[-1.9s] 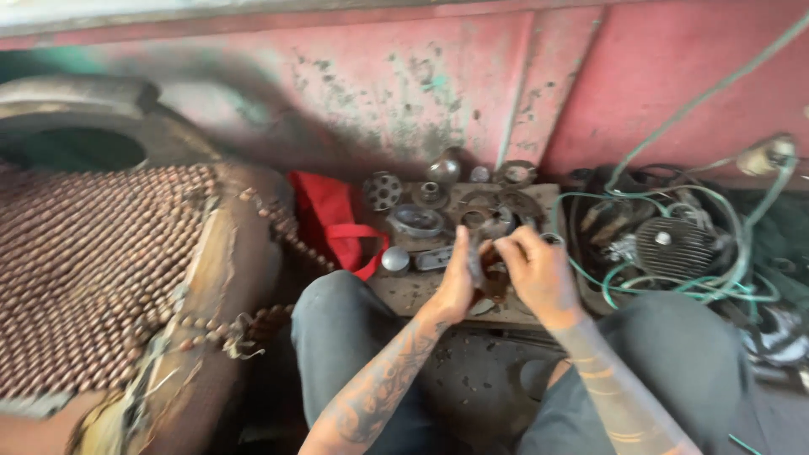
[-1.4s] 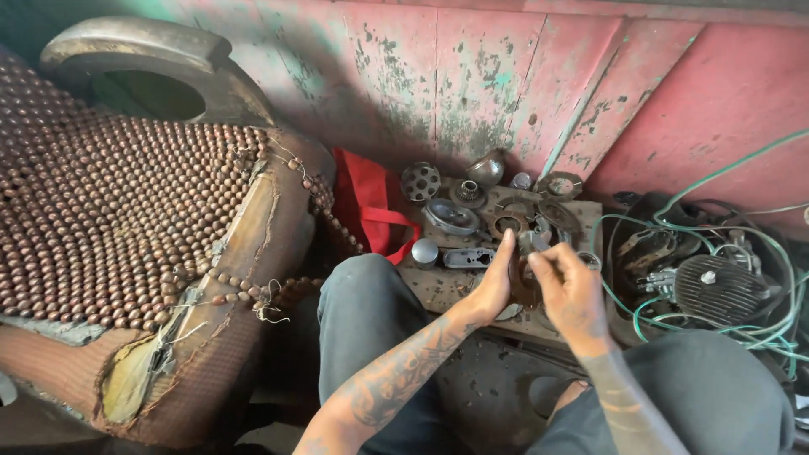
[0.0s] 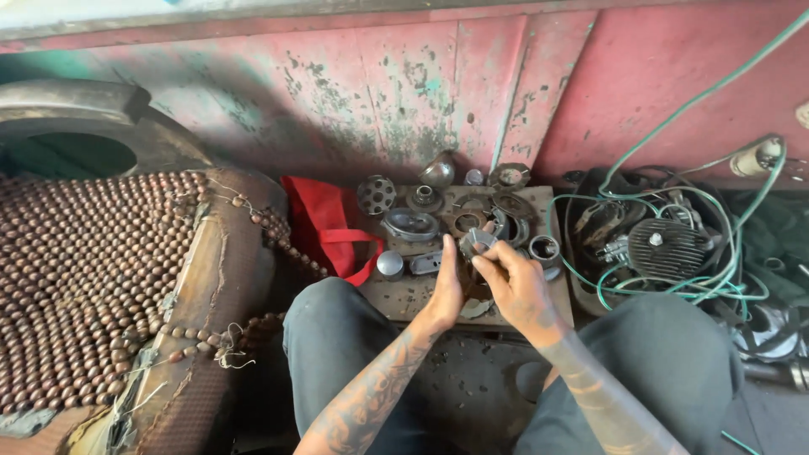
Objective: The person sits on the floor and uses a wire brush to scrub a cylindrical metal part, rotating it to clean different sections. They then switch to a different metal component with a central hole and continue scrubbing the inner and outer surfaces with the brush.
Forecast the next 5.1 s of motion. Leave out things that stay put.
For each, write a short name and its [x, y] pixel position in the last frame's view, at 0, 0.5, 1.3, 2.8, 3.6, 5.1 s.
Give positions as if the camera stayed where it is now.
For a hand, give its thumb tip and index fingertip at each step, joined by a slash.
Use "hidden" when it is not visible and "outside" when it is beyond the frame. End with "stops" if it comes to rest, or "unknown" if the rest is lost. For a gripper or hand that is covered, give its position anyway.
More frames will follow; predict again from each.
grooved metal clutch ring: [470, 269] [481, 272] [488, 271] [490, 276] [528, 327] [523, 239]
yellow-handled wire brush: [484, 249] [496, 248] [503, 242] [505, 246] [633, 243] [559, 195]
left hand: [445, 229]/[495, 234] [453, 229]/[504, 230] [457, 228]/[503, 235] [465, 236]/[513, 236] [494, 307]/[547, 269] [496, 227]/[533, 197]
right hand: [479, 257]/[484, 267] [491, 251]/[498, 264] [498, 248]/[505, 260] [498, 254]/[507, 272] [635, 257]/[631, 244] [545, 197]/[544, 190]

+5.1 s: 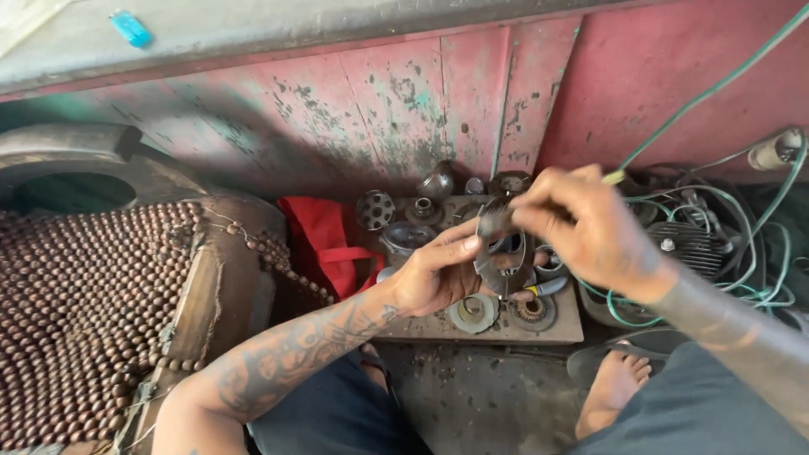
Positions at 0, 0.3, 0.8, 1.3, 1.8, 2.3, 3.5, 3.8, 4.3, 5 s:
grooved metal clutch ring: [504, 250] [506, 248] [498, 268] [506, 264] [503, 244] [508, 273] [518, 253] [519, 261] [498, 253] [507, 271]
yellow-handled wire brush: [537, 206] [551, 195] [598, 142] [542, 218] [571, 230] [560, 240] [536, 252] [540, 231] [617, 192] [563, 214]
left hand: [474, 240]/[514, 209] [480, 240]/[522, 215] [467, 241]/[524, 245] [456, 208]/[534, 243] [456, 246]/[517, 217] [489, 327]/[523, 210] [504, 267]/[529, 211] [504, 271]/[531, 219] [463, 231]/[518, 220] [477, 247]/[526, 248]
right hand: [524, 209]/[523, 202] [530, 217]/[531, 210] [599, 155]/[586, 147] [518, 231]/[519, 236] [546, 215]/[550, 229] [537, 247]/[518, 222] [540, 255]/[546, 250] [542, 258]/[545, 248] [597, 207]/[591, 185] [536, 231]/[527, 218]

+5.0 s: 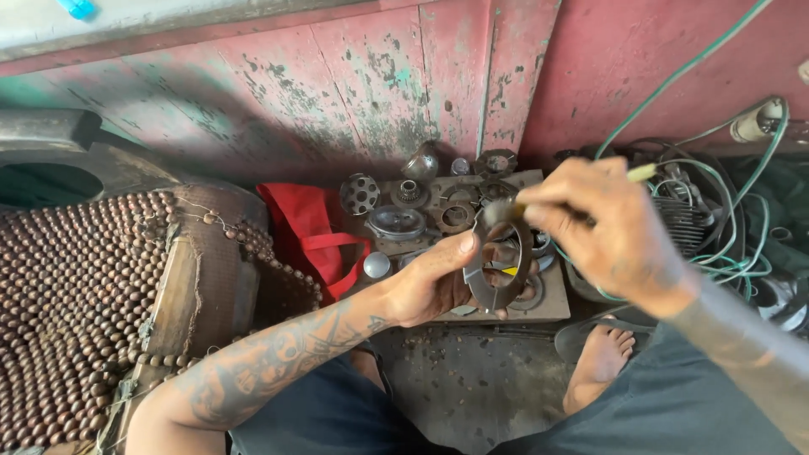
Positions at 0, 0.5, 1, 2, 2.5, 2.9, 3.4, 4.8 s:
grooved metal clutch ring: [498, 258] [492, 253] [503, 250] [500, 256] [486, 256] [504, 279] [503, 263] [498, 238]
yellow-handled wire brush: [556, 197] [609, 151] [570, 182] [528, 207] [564, 194] [554, 217] [560, 216] [527, 205]
left hand: [466, 235]/[517, 233] [459, 258]/[516, 221] [477, 272]/[515, 227] [477, 261]/[512, 238] [439, 220]/[516, 228] [459, 234]/[538, 256] [446, 207]/[535, 251] [475, 228]/[517, 200]
right hand: [528, 216]/[519, 202] [591, 168]/[586, 153] [535, 220]/[528, 206] [527, 223]/[521, 210] [561, 212]/[534, 190] [514, 238]/[523, 239] [515, 216]/[538, 246] [528, 225]/[532, 201]

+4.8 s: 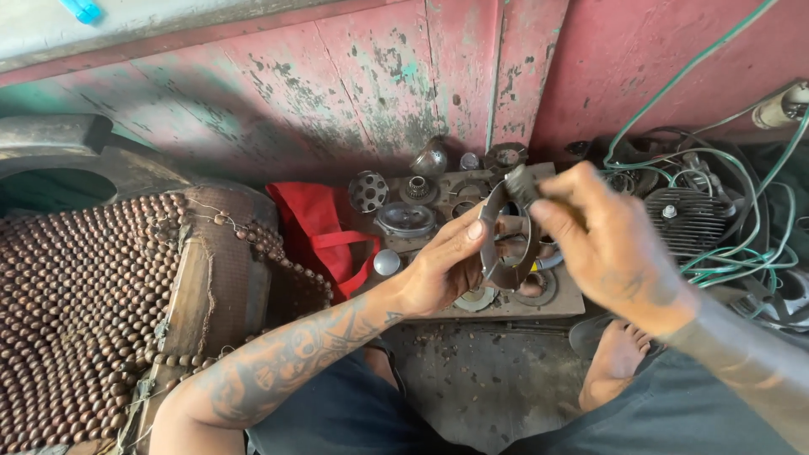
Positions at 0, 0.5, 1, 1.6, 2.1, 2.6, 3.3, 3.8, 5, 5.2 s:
grooved metal clutch ring: [508, 234] [510, 232] [510, 230] [495, 249] [511, 260] [508, 259] [505, 246] [506, 269] [516, 282] [511, 281]
yellow-handled wire brush: [537, 200] [521, 224] [524, 187] [580, 162] [571, 193] [556, 219] [550, 224] [668, 129] [533, 215] [527, 227]
left hand: [483, 224]/[527, 194] [490, 223]/[527, 186] [484, 220]/[522, 199] [450, 214]/[519, 216] [475, 225]/[536, 230] [476, 224]/[532, 230] [468, 210]/[528, 217] [467, 233]/[538, 242] [484, 237]/[551, 267] [471, 230]/[546, 269]
right hand: [539, 219]/[543, 196] [524, 226]/[537, 224] [520, 216]/[530, 214] [584, 183]/[583, 164] [536, 235]/[527, 223] [533, 236]/[530, 228] [533, 228]/[531, 217] [655, 125]/[654, 105] [517, 245]/[517, 221] [524, 242]/[517, 240]

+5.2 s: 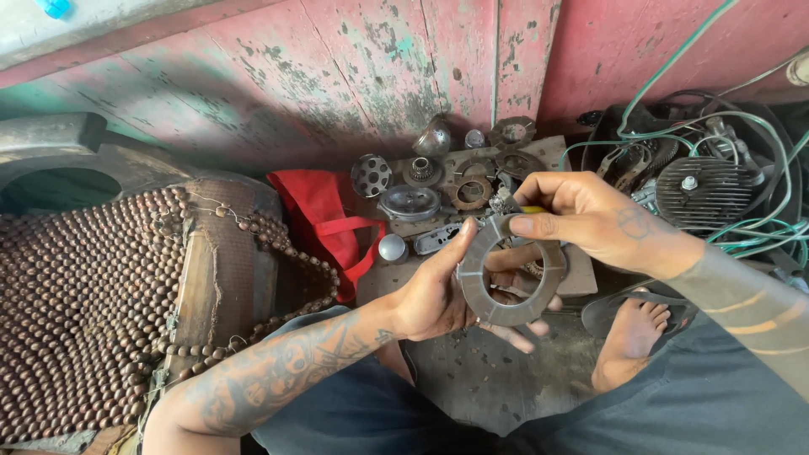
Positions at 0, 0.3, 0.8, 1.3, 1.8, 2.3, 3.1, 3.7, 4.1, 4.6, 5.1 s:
grooved metal clutch ring: [509, 269] [503, 262] [500, 246] [503, 244] [495, 249] [505, 257] [509, 237] [492, 226] [483, 235] [500, 243] [500, 249]
yellow-handled wire brush: [526, 210] [557, 193] [556, 197] [559, 203] [560, 180] [530, 217] [531, 187] [528, 170] [607, 129] [570, 185] [549, 205]
left hand: [464, 217]/[547, 254] [451, 208]/[544, 248] [436, 200]/[537, 242] [456, 253]/[509, 200] [444, 238]/[518, 198] [472, 254]/[528, 229] [474, 230]/[526, 209] [454, 212]/[511, 199] [434, 212]/[507, 201] [463, 232]/[523, 211] [466, 231]/[520, 222]
right hand: [523, 227]/[516, 225] [556, 214]/[540, 192] [543, 209]/[524, 204] [544, 211]/[527, 202] [571, 197]/[551, 164] [533, 224]/[525, 208] [531, 203]/[530, 198] [537, 189]/[541, 187] [610, 154]/[613, 131] [543, 210]/[534, 185] [528, 224]/[521, 210]

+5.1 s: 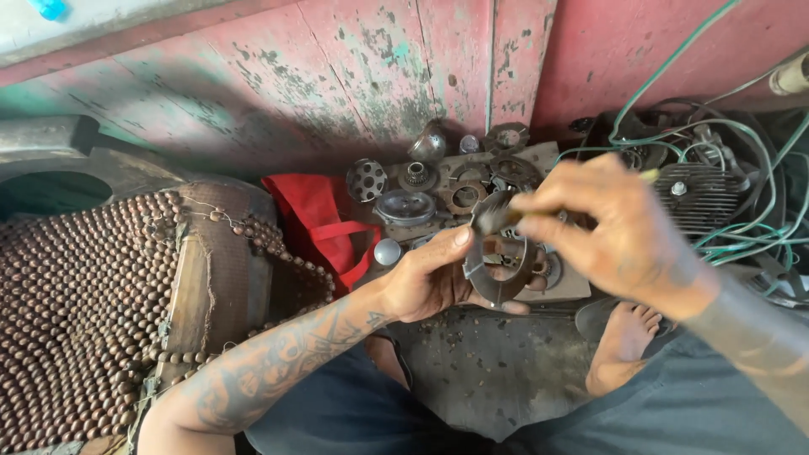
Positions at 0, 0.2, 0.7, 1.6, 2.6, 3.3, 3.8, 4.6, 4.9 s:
grooved metal clutch ring: [501, 248] [500, 244] [497, 232] [500, 239] [503, 236] [505, 241] [513, 256] [507, 255] [511, 263]
yellow-handled wire brush: [550, 203] [557, 194] [522, 202] [522, 199] [541, 231] [541, 243] [590, 176] [593, 180] [590, 187]
left hand: [467, 229]/[520, 221] [463, 229]/[517, 213] [473, 241]/[509, 205] [475, 240]/[512, 215] [483, 251]/[515, 215] [489, 258]/[519, 226] [473, 260]/[533, 231] [470, 243]/[535, 220] [476, 253]/[539, 228]
right hand: [529, 223]/[521, 208] [531, 212]/[523, 194] [522, 222]/[518, 210] [519, 226]/[519, 217] [523, 224]/[530, 219] [521, 234]/[528, 229] [576, 166]/[581, 154] [552, 213]/[544, 195] [559, 212]/[549, 195]

